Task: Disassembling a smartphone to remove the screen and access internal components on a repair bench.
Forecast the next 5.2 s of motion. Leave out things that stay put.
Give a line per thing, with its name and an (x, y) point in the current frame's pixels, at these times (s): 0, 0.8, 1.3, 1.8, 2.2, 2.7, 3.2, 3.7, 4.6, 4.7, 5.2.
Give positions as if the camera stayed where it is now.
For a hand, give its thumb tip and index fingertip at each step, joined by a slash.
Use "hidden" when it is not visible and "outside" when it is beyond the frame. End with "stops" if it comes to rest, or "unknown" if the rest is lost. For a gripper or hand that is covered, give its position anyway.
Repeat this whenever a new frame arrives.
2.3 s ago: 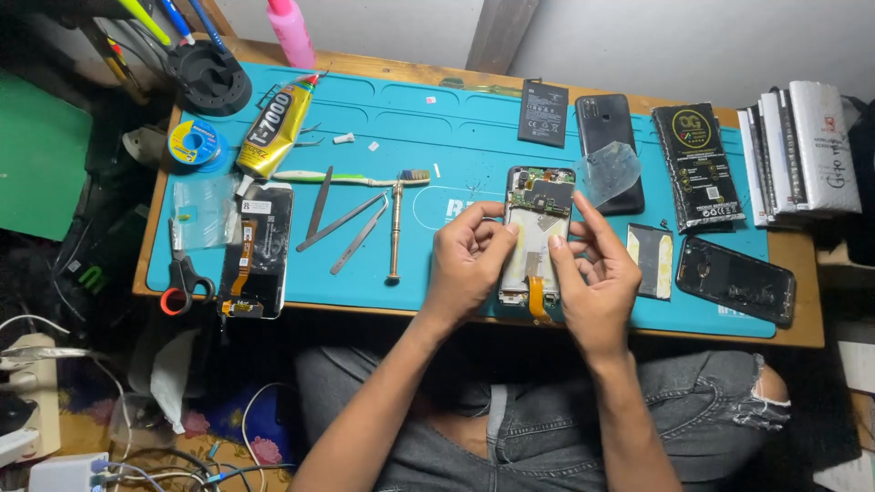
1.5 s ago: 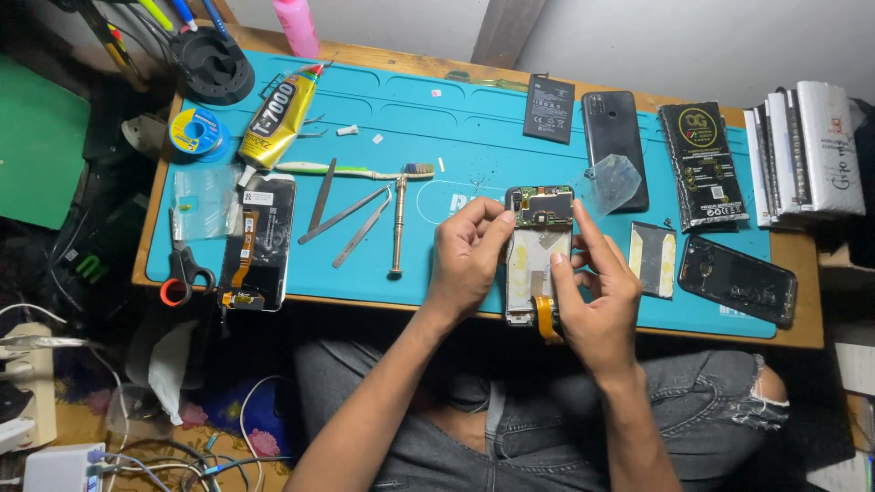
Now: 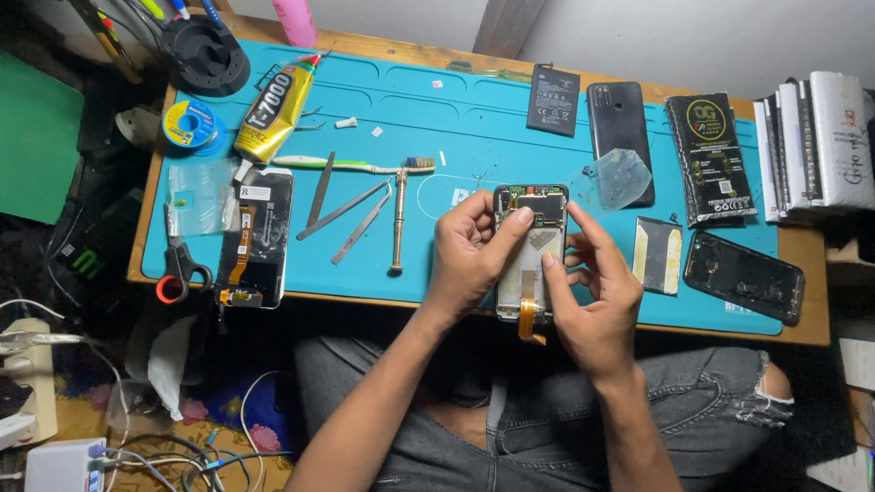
opened smartphone body with exposed circuit board: (529, 253) (527, 256) (528, 297) (535, 350) (549, 261) (546, 209) (545, 225) (561, 211) (553, 252) (557, 262) (565, 249)
black phone screen panel with orange flex cable: hidden hidden hidden (543, 343) (554, 259) (546, 207) (545, 223) (563, 210) (555, 251) (559, 261) (567, 246)
clear plastic pry card: (618, 179) (605, 170) (610, 184) (566, 252) (519, 174) (486, 138) (481, 153) (512, 175) (472, 189) (481, 222) (471, 255)
left hand: (531, 210)/(523, 221) (521, 209)/(517, 217) (545, 228)/(540, 232) (557, 275)/(549, 308) (534, 213)/(520, 218) (514, 162)/(509, 176) (507, 172)/(507, 185) (535, 199)/(525, 210) (505, 201)/(501, 206) (484, 193)/(495, 182) (486, 218)/(487, 211)
right hand: (549, 257)/(574, 208) (564, 253)/(616, 211) (579, 249)/(523, 196) (579, 267)/(560, 258) (569, 201)/(551, 202) (553, 158)/(543, 159) (547, 170)/(539, 164) (584, 153)/(568, 151) (541, 200)/(529, 206) (536, 215)/(530, 224) (668, 127)/(575, 125)

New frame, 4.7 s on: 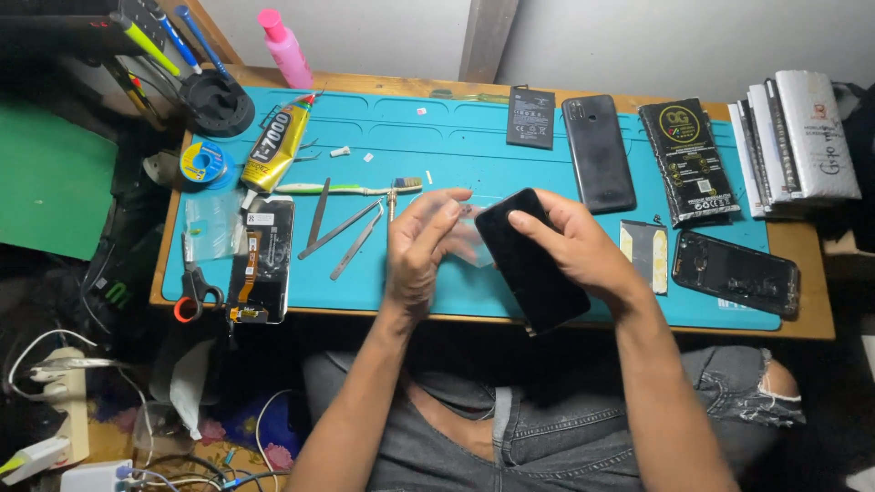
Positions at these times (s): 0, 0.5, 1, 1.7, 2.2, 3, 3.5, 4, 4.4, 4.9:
opened smartphone body with exposed circuit board: (530, 262) (536, 249) (558, 186) (589, 215) (586, 216) (581, 213) (579, 217) (574, 215) (560, 217) (550, 226)
black phone screen panel with orange flex cable: (532, 261) (537, 246) (558, 183) (589, 214) (586, 215) (581, 212) (579, 216) (574, 213) (560, 216) (549, 224)
clear plastic pry card: (458, 230) (451, 261) (500, 262) (546, 278) (537, 279) (525, 275) (520, 280) (523, 282) (515, 280) (503, 253)
left hand: (457, 203)/(470, 193) (461, 226)/(464, 220) (482, 228)/(483, 224) (526, 262)/(530, 269) (516, 259)/(521, 270) (510, 250)/(517, 255) (504, 251)/(512, 267) (497, 262)/(504, 273) (499, 251)/(504, 258) (500, 226)/(509, 234)
right hand: (507, 219)/(503, 229) (605, 130)/(541, 137) (635, 245)/(567, 166) (666, 212)/(582, 174) (655, 210)/(575, 184) (655, 204)/(552, 158) (650, 197)/(545, 163) (644, 191)/(544, 162) (620, 175)/(528, 187) (598, 168)/(512, 194)

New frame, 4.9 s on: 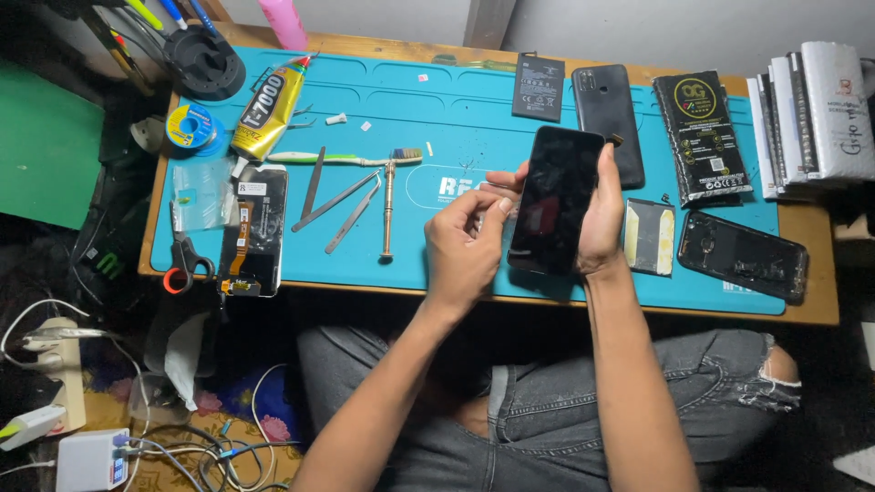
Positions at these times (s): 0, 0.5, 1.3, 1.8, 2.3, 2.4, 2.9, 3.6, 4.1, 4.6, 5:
clear plastic pry card: (506, 230) (506, 211) (504, 201) (506, 176) (509, 190) (509, 209) (502, 216) (489, 195) (495, 209) (509, 193) (512, 193)
left hand: (503, 202)/(512, 210) (499, 189)/(510, 195) (502, 171)/(514, 171) (501, 150)/(512, 159) (498, 172)/(503, 181) (497, 194)/(503, 204) (496, 206)/(500, 216) (496, 199)/(486, 177) (490, 226)/(484, 197) (515, 196)/(486, 213) (511, 195)/(494, 198)
right hand: (609, 142)/(517, 168) (598, 153)/(549, 140) (589, 147)/(529, 140) (593, 152)/(549, 133) (604, 157)/(541, 149) (617, 155)/(534, 157) (601, 165)/(518, 155) (608, 165)/(527, 149) (610, 167)/(531, 148) (620, 163)/(539, 146) (627, 161)/(546, 150)

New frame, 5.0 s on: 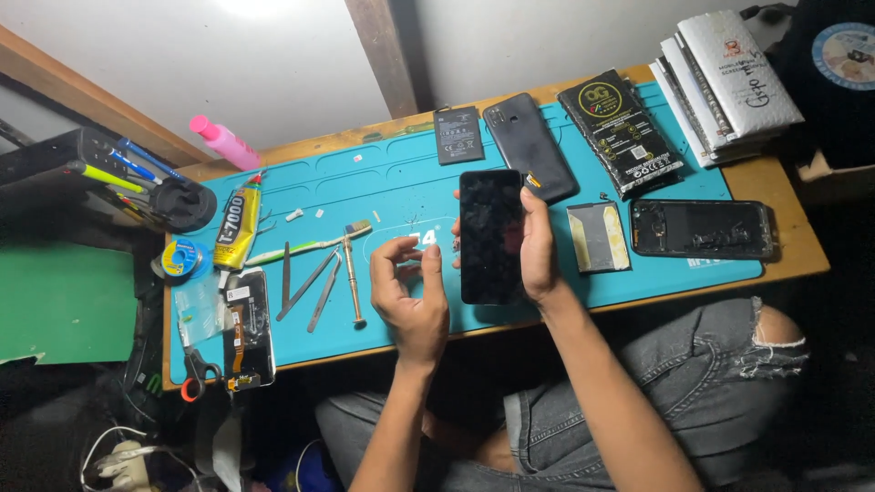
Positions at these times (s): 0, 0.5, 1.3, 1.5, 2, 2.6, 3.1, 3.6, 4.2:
clear plastic pry card: (431, 242) (433, 242) (437, 248) (437, 246) (437, 245) (437, 243) (428, 244) (334, 248) (296, 222)
left hand: (430, 244)/(417, 251) (438, 246)/(410, 236) (431, 249)/(426, 245) (434, 248)/(430, 244) (440, 247)/(436, 242) (434, 253)/(422, 235) (411, 256)/(404, 239) (298, 276)/(280, 269) (426, 291)/(393, 273)

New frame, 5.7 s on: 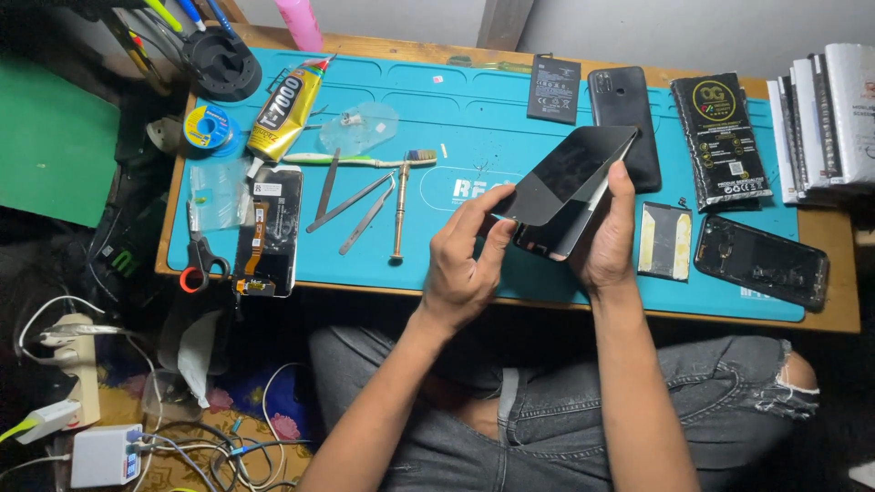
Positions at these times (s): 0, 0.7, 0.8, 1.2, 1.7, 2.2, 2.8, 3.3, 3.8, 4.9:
opened smartphone body with exposed circuit board: (574, 219) (563, 227) (563, 229) (551, 227) (561, 228) (560, 222) (561, 215) (555, 218) (560, 214) (561, 208)
black phone screen panel with orange flex cable: (565, 175) (504, 154) (502, 149) (500, 167) (493, 169) (502, 170) (491, 176) (487, 180) (483, 168) (458, 159)
left hand: (506, 219)/(509, 183) (414, 178)/(430, 153) (413, 169)/(429, 147) (427, 200)/(436, 188) (408, 200)/(424, 191) (416, 207)/(429, 195) (417, 213)/(428, 202) (421, 216)/(429, 206) (409, 212)/(415, 201) (400, 210)/(406, 199)
right hand: (612, 167)/(579, 143) (586, 189)/(551, 176) (587, 189)/(550, 178) (577, 189)/(548, 164) (585, 182)/(548, 159) (594, 178)/(557, 152) (599, 176)/(576, 137) (595, 169)/(521, 182) (596, 169)/(523, 194) (606, 171)/(575, 148)

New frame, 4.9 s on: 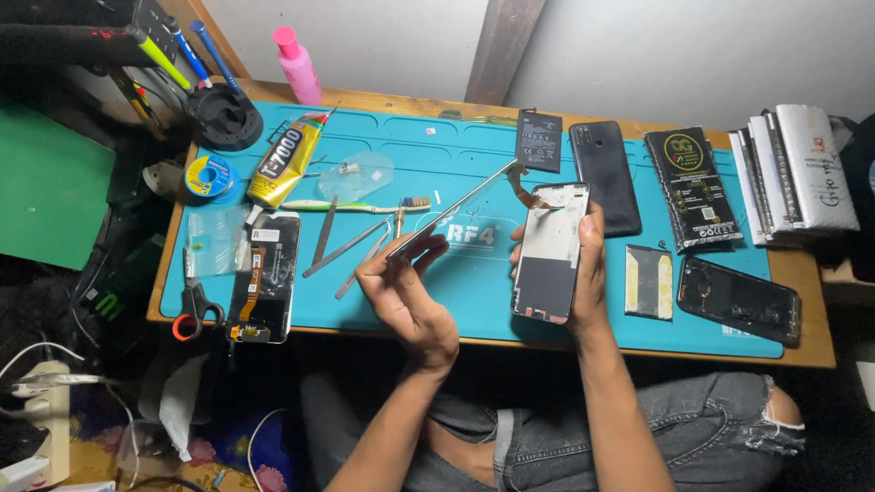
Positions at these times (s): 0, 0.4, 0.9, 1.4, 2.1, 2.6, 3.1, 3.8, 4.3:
black phone screen panel with orange flex cable: (453, 210) (449, 202) (454, 197) (455, 196) (453, 196) (454, 193) (447, 194) (463, 203) (445, 209)
left hand: (398, 258)/(404, 248) (397, 254)/(405, 247) (408, 255)/(414, 247) (410, 256)/(414, 246) (413, 255)/(418, 251) (412, 256)/(419, 253) (403, 255)/(411, 248) (405, 266)/(414, 265) (383, 261)/(387, 261)

